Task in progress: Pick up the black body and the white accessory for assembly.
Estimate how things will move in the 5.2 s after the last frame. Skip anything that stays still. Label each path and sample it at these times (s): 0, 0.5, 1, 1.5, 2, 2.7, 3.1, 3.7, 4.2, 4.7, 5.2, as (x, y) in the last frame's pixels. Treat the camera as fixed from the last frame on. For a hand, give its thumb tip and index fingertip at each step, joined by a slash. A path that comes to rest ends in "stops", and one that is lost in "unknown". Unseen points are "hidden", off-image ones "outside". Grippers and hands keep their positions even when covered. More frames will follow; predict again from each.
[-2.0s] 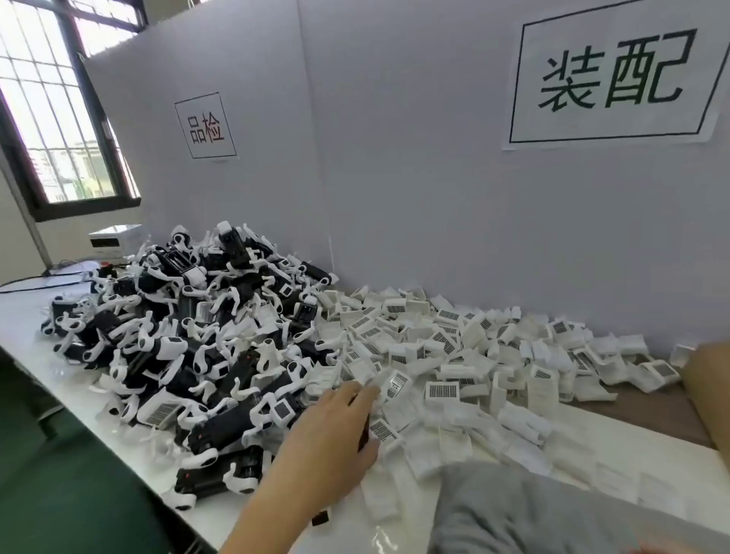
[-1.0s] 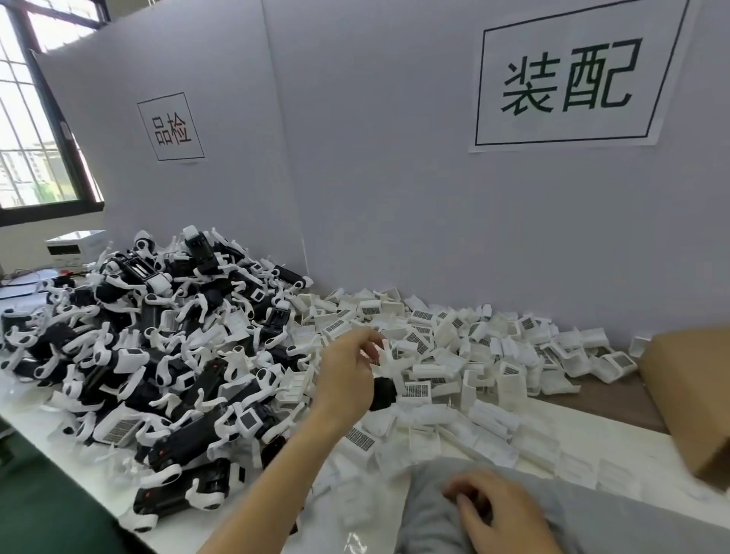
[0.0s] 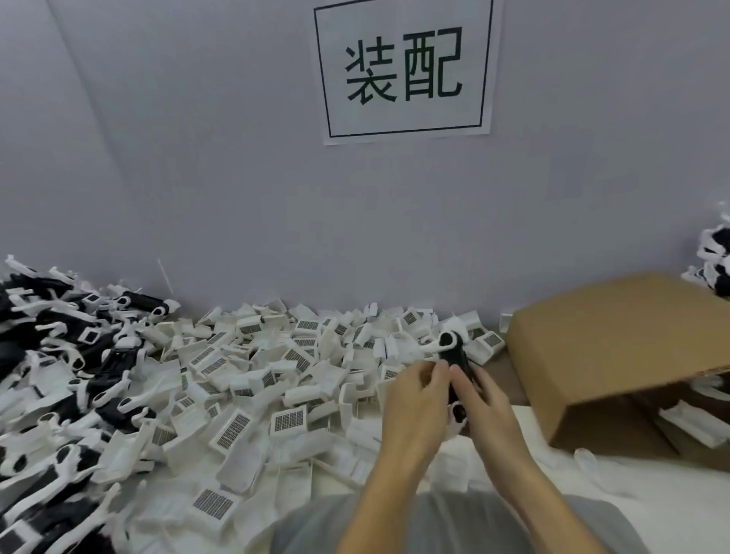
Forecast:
black robot dog body with white legs: (457, 377) (412, 379) (418, 374) (476, 400) (473, 394) (487, 399) (492, 403) (489, 396) (429, 374) (426, 383) (437, 379)
left hand: (445, 361)/(460, 375) (413, 366)/(418, 366) (412, 364)/(420, 360) (487, 406)/(469, 390) (480, 398)/(483, 386) (462, 415)/(490, 392) (464, 416)/(487, 403) (471, 410)/(489, 399) (411, 370)/(428, 362) (438, 369)/(446, 372) (428, 370)/(445, 362)
right hand: (451, 362)/(437, 361) (478, 402)/(462, 384) (460, 436)/(455, 410) (451, 440)/(452, 399) (452, 430)/(452, 405) (469, 407)/(489, 369) (481, 402)/(490, 375) (474, 393)/(497, 363) (451, 408)/(453, 386) (437, 424)/(438, 390) (450, 411)/(448, 386)

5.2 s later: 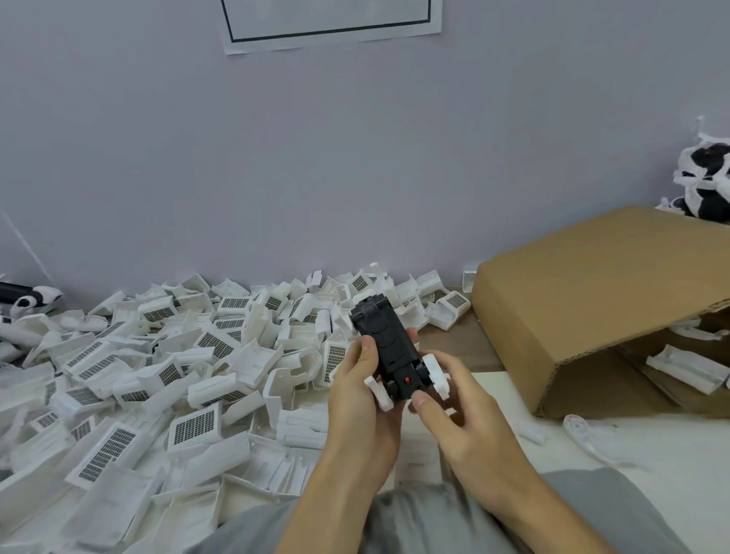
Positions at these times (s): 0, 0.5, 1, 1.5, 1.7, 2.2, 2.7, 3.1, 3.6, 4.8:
black robot dog body with white legs: (391, 348) (412, 351) (409, 352) (412, 350) (413, 351) (412, 352) (409, 349) (405, 351) (366, 358) (386, 353)
white cover with black grid: (464, 446) (464, 446) (464, 446) (464, 446) (464, 446) (464, 446) (464, 446) (464, 446) (464, 446) (475, 400)
left hand: (379, 337)/(401, 327) (405, 340)/(414, 341) (401, 340)/(413, 349) (404, 339)/(418, 347) (404, 338)/(416, 353) (400, 340)/(413, 352) (402, 338)/(417, 347) (397, 338)/(411, 349) (363, 330)/(373, 335) (398, 339)/(393, 336)
right hand: (411, 389)/(406, 356) (420, 383)/(409, 389) (417, 396)/(407, 394) (415, 391)/(407, 392) (415, 387)/(406, 390) (418, 395)/(406, 390) (412, 392)/(403, 389) (415, 391)/(410, 366) (429, 374)/(433, 356) (484, 394)/(481, 391)

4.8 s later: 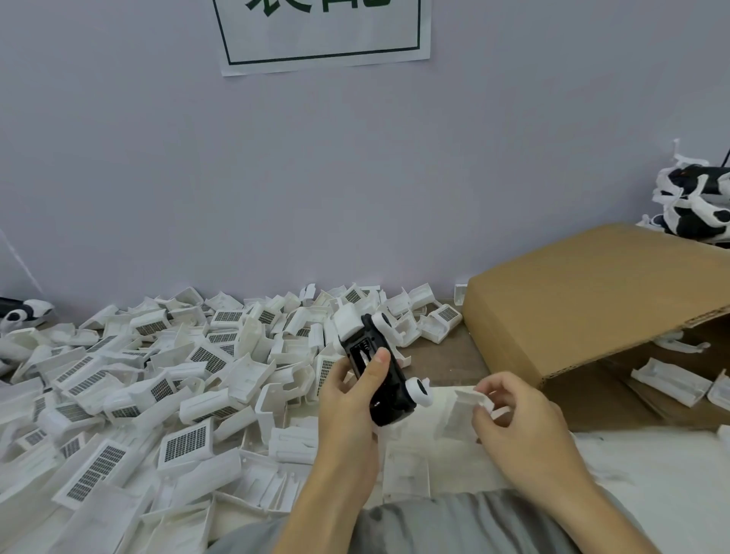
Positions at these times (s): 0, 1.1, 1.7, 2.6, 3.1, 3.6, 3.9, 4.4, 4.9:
black robot dog body with white legs: (378, 368) (428, 383) (418, 376) (440, 378) (435, 377) (416, 373) (406, 368) (402, 365) (402, 372)
white cover with black grid: (464, 415) (470, 386) (455, 381) (457, 378) (450, 381) (419, 370) (406, 365) (397, 366) (399, 378)
left hand: (389, 354)/(385, 351) (447, 403)/(425, 362) (414, 391)/(428, 347) (450, 403)/(464, 348) (437, 398)/(473, 355) (429, 369)/(432, 347) (411, 357)/(412, 342) (410, 359)/(407, 330) (389, 346)/(410, 346)
right hand: (474, 408)/(470, 405) (465, 374)/(482, 373) (447, 379)/(459, 356) (442, 377)/(453, 361) (436, 384)/(446, 364) (426, 395)/(431, 339) (434, 390)/(422, 359) (416, 339)/(377, 341) (413, 348)/(385, 358)

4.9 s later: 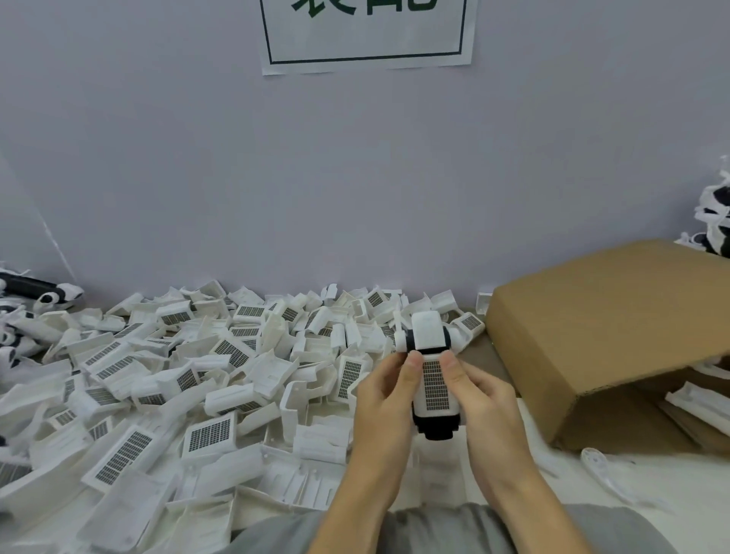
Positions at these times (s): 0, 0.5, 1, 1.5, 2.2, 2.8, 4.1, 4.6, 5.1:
black robot dog body with white legs: (432, 379) (428, 378) (422, 383) (437, 376) (423, 363) (414, 354) (444, 356) (432, 361) (423, 375)
white cover with black grid: (433, 385) (429, 383) (423, 386) (436, 375) (421, 358) (415, 349) (459, 338) hidden hidden
left hand: (420, 352)/(440, 353) (417, 349)/(438, 357) (409, 351)/(434, 367) (433, 363)/(450, 355) (421, 365)/(434, 345) (427, 363)/(410, 339) (391, 357)/(387, 347) (404, 356)/(397, 342) (397, 345)/(387, 327)
right hand: (445, 355)/(415, 363) (440, 352)/(413, 360) (431, 356)/(406, 369) (450, 343)/(418, 358) (439, 347)/(413, 353) (439, 347)/(413, 371) (456, 353)/(430, 366) (443, 364)/(412, 377) (434, 367)/(405, 379)

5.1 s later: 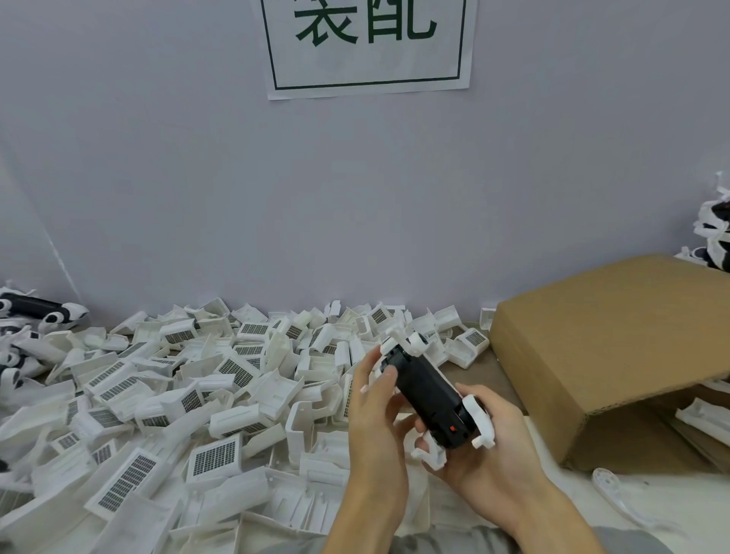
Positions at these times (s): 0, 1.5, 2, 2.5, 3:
black robot dog body with white legs: (430, 395) (439, 375) (427, 376) (431, 376) (419, 385)
white cover with black grid: hidden (444, 358) (431, 371) (441, 359) hidden
left hand: (403, 365)/(392, 346) (394, 351)/(406, 351) (400, 375)/(391, 341) (390, 351)/(399, 338) (391, 358)/(383, 342)
right hand: (440, 387)/(412, 399) (482, 368)/(460, 360) (460, 409)/(442, 358) (469, 369)/(437, 366) (459, 371)/(402, 403)

